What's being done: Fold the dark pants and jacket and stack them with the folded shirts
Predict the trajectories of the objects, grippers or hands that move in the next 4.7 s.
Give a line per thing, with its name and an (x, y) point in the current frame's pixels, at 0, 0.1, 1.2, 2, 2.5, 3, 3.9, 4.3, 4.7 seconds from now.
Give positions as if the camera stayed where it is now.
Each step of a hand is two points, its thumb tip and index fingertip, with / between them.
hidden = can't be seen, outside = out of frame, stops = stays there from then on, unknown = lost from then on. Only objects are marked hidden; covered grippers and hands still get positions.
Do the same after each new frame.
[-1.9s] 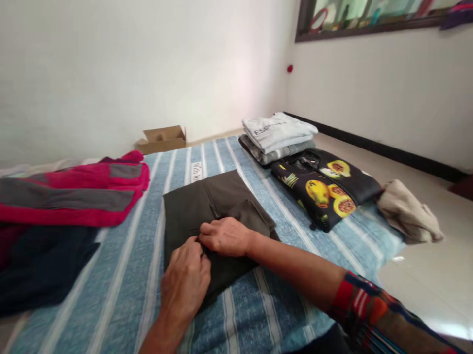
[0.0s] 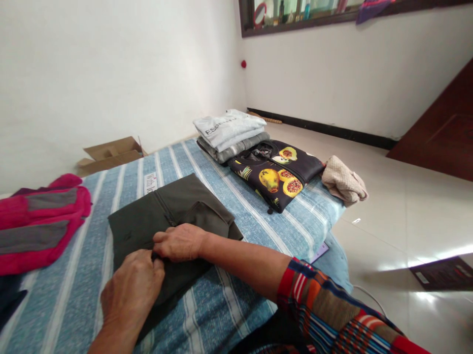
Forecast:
dark green zip-up jacket: (172, 232) (172, 232) (173, 231) (174, 232) (174, 233) (173, 233) (170, 245) (169, 243) (167, 242)
right hand: (158, 254)/(161, 256) (159, 253)/(161, 256) (157, 251)/(163, 255) (158, 251)/(163, 255) (160, 255)/(167, 256) (160, 256)/(169, 255) (195, 222)/(194, 224) (192, 231)/(193, 235) (202, 221)/(199, 220)

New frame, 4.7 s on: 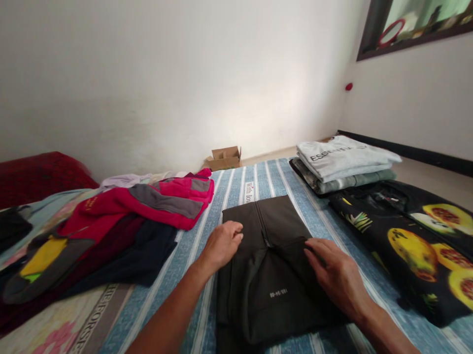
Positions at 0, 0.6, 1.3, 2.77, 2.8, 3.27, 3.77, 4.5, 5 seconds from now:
left hand: (239, 235)/(242, 235) (227, 254)/(219, 253) (232, 283)/(226, 289) (224, 265)/(218, 272) (223, 254)/(218, 260) (263, 209)/(255, 206) (247, 213)/(247, 212) unknown
right hand: (309, 253)/(302, 248) (325, 258)/(326, 250) (319, 259)/(329, 277) (286, 300)/(286, 295) (285, 300)/(286, 295) unknown

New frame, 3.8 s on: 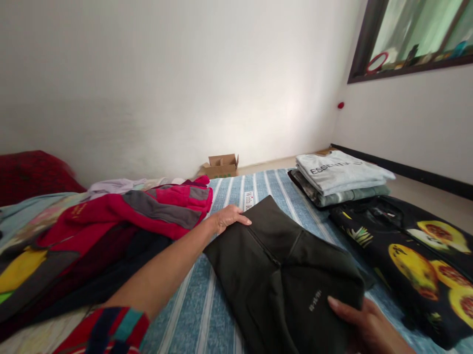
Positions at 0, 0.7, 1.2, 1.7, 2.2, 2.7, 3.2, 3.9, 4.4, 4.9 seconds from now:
dark green zip-up jacket: (280, 266) (268, 271) (266, 274) (268, 272) (267, 266) (267, 267) (267, 273) (265, 270) (264, 268) (263, 261)
right hand: (326, 299)/(320, 301) (276, 209)/(268, 205) (262, 224)/(256, 220) (262, 223)/(256, 220) (271, 222)/(275, 219) (275, 220)/(281, 217) (286, 204)/(289, 212) (297, 220)/(299, 213) (290, 216)/(292, 208) (282, 210)/(285, 208)

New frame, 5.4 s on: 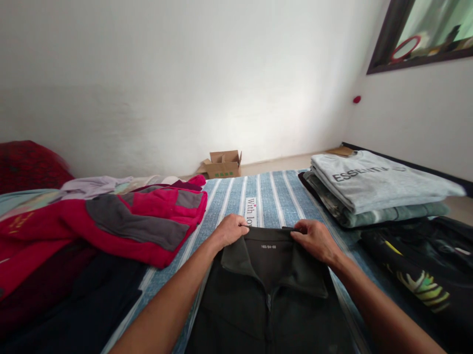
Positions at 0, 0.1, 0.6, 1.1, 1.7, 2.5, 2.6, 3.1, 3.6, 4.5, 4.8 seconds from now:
dark green zip-up jacket: (268, 306) (269, 305) (269, 305) (270, 307) (273, 313) stops
left hand: (247, 230)/(247, 234) (246, 229)/(246, 235) (245, 229)/(245, 237) (247, 227)/(246, 232) (248, 228)/(248, 232) (251, 234)/(240, 240) (250, 234)/(239, 241) (246, 231)/(229, 242) (249, 234)/(232, 242) (248, 240)/(234, 240) (248, 239)/(235, 240)
right hand: (294, 233)/(293, 234) (294, 233)/(294, 237) (295, 231)/(295, 237) (294, 230)/(297, 236) (294, 230)/(301, 236) stops

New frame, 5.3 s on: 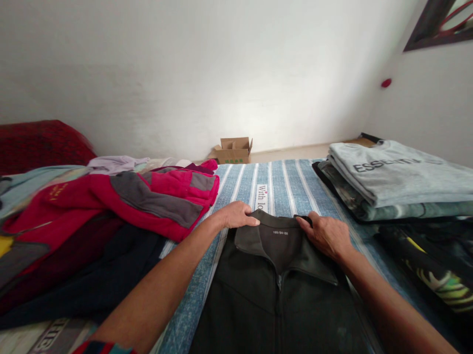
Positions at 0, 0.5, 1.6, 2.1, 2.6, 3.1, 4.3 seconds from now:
dark green zip-up jacket: (279, 291) (279, 290) (279, 299) stops
left hand: (259, 223)/(246, 224) (257, 219)/(245, 224) (268, 224)/(263, 225) (278, 245)/(272, 226) (279, 246)/(272, 226) (280, 247)/(273, 229) (278, 248)/(272, 231)
right hand: (299, 220)/(311, 226) (300, 216)/(310, 226) (296, 222)/(301, 225) (279, 250)/(284, 227) (277, 252)/(282, 228) stops

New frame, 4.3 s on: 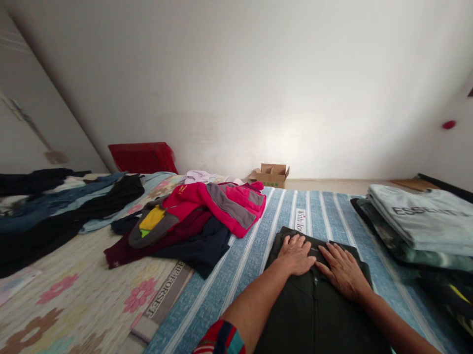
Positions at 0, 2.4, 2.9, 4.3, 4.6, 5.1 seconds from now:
left hand: (317, 257)/(311, 244) (207, 200)/(208, 204) (213, 206)/(213, 208) (233, 220)/(233, 223) (292, 247)/(293, 253) (302, 265)/(297, 247)

